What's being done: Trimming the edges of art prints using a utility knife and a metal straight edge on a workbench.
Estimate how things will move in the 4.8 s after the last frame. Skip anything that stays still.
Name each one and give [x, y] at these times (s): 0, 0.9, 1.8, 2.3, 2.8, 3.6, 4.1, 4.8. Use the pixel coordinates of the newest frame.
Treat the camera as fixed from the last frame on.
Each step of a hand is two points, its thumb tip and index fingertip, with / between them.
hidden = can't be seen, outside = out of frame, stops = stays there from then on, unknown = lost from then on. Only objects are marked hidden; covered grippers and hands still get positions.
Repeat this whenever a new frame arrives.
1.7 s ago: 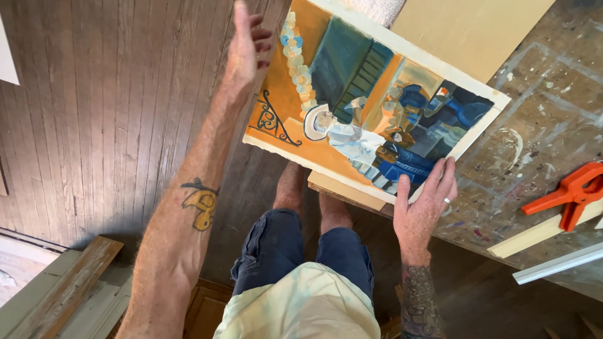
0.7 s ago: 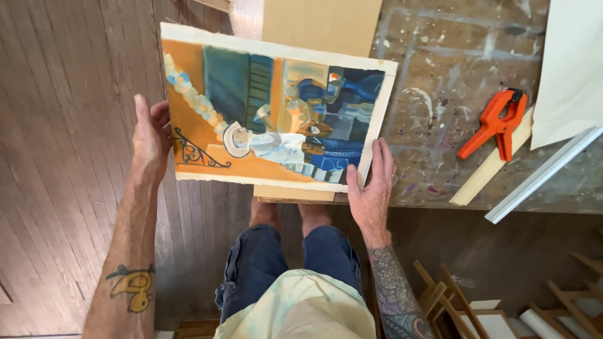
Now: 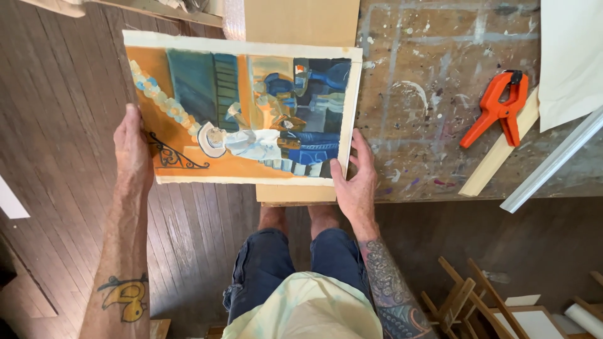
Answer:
colorful street scene art print: [245, 113] [241, 116] [232, 118] [166, 89] stops
white sheet of paper: [573, 58] [573, 58] [565, 58] [490, 128] [262, 126] [270, 100] stops
left hand: [128, 107]/[156, 102] [149, 120]/[146, 109] [121, 120]/[122, 118] [219, 116]/[211, 88] [279, 145]/[285, 107] [298, 140]/[312, 84] stops
right hand: [333, 162]/[357, 132] [337, 160]/[357, 134] [559, 106]/[572, 112] [448, 195]/[471, 184] [255, 194]/[265, 189] [250, 177]/[256, 177] [259, 180]/[255, 181] [260, 182]/[255, 183]

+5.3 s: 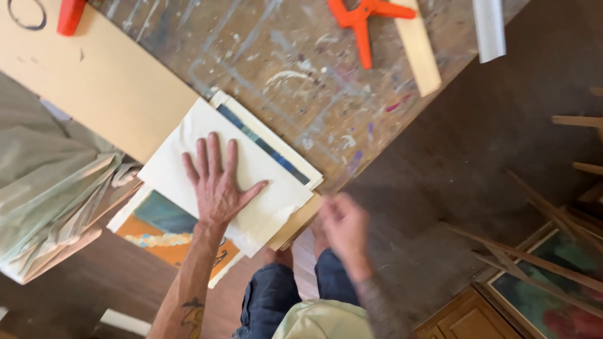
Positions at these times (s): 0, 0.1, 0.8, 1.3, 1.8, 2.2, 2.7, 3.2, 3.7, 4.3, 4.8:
metal straight edge: [489, 26] [489, 26] [390, 81] [344, 107] [231, 142] [216, 150] [223, 151] [234, 141] [244, 137] stops
left hand: [267, 182]/[235, 140] [269, 181]/[235, 139] [271, 179]/[235, 137] [250, 172]/[233, 140] [254, 172]/[222, 142] [254, 177]/[225, 147] [252, 173]/[226, 140] [255, 171]/[223, 142] [256, 170]/[223, 140] stops
right hand: [324, 200]/[325, 203] [405, 132]/[410, 133] unknown

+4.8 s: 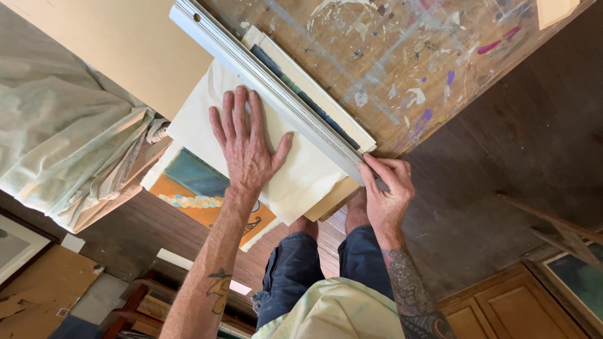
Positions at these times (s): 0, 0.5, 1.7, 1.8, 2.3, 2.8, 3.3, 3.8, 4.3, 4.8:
left hand: [294, 133]/[256, 93] [294, 133]/[254, 93] [305, 142]/[256, 93] [306, 143]/[255, 93] [307, 144]/[255, 95] [307, 155]/[261, 104] [307, 152]/[263, 102] unknown
right hand: [359, 164]/[364, 154] [358, 169]/[362, 159] [336, 103]/[321, 85] [336, 102]/[319, 84] [336, 101]/[319, 85] [337, 102]/[319, 84] [335, 102]/[317, 85] [335, 99]/[319, 82] [337, 99]/[321, 81] [337, 164]/[351, 136]

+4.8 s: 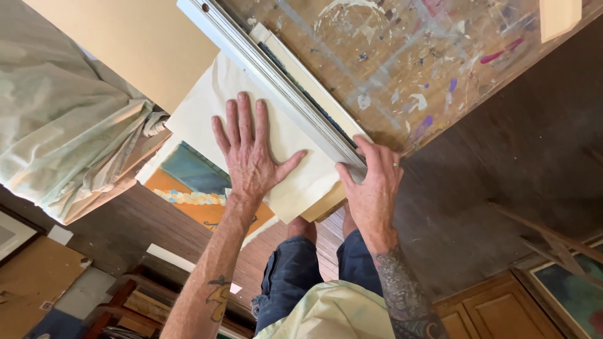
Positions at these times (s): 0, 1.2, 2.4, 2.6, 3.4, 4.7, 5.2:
right hand: [336, 165]/[351, 138] [346, 154]/[350, 143] [364, 162]/[370, 156] [363, 162]/[370, 155] [338, 132]/[343, 127] stops

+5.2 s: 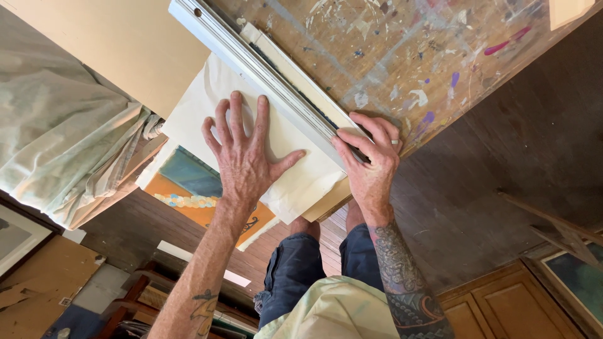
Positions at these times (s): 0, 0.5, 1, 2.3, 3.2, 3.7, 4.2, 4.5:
colorful street scene art print: [192, 186] [192, 186] [192, 186] [192, 186] [206, 198] [189, 207] [162, 229] [158, 235]
white sheet of paper: [253, 133] [253, 133] [253, 133] [253, 133] [250, 139] [245, 140] [210, 169] [207, 175]
metal straight edge: [268, 91] [269, 92] [272, 91] [272, 91] [280, 103] [276, 105] [232, 145] [229, 152]
left hand: [307, 151]/[263, 99] [308, 152]/[264, 100] [305, 153]/[260, 98] [305, 150]/[261, 99] [170, 207]/[188, 197] [153, 205]/[188, 200] [128, 229]/[162, 224] [127, 231]/[160, 224]
right hand: [334, 135]/[338, 132] [333, 135]/[337, 133] [359, 166]/[374, 157] [314, 123]/[311, 110] [312, 126]/[323, 92] [303, 131]/[314, 96] [259, 167]/[264, 137] [255, 173]/[260, 145]

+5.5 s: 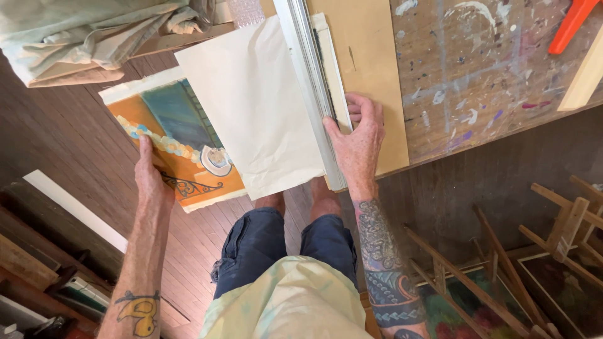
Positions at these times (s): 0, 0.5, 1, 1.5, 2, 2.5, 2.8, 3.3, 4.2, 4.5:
colorful street scene art print: [196, 139] [195, 143] [196, 141] [193, 143] [195, 142] [180, 139] [180, 132] [173, 139] stops
white sheet of paper: [258, 105] [256, 107] [254, 104] [253, 107] [255, 107] [248, 104] [249, 101] [248, 116] stops
metal straight edge: [309, 87] [305, 87] [306, 87] [305, 87] [301, 83] [299, 77] [296, 69] [303, 80] [294, 86] [296, 85]
orange spring clamp: [575, 24] [575, 24] [575, 24] [575, 24] [575, 24] [575, 24] [575, 24] [575, 24] [380, 263] [266, 311]
left hand: [146, 122]/[162, 131] [147, 129]/[159, 136] [143, 129]/[157, 134] [143, 124]/[153, 133] [149, 145]/[132, 150] [323, 131]/[301, 62] [322, 130]/[307, 62] [323, 147]/[302, 63] [314, 144]/[289, 64] [317, 141]/[288, 58]
right hand: [324, 121]/[348, 96] [324, 120]/[345, 96] [323, 120]/[345, 94] [321, 120]/[343, 95] [320, 120]/[341, 96] [323, 122]/[340, 96] [323, 122]/[342, 96] [472, 52]/[529, 32] [371, 283]/[368, 266] [249, 316]/[255, 309]

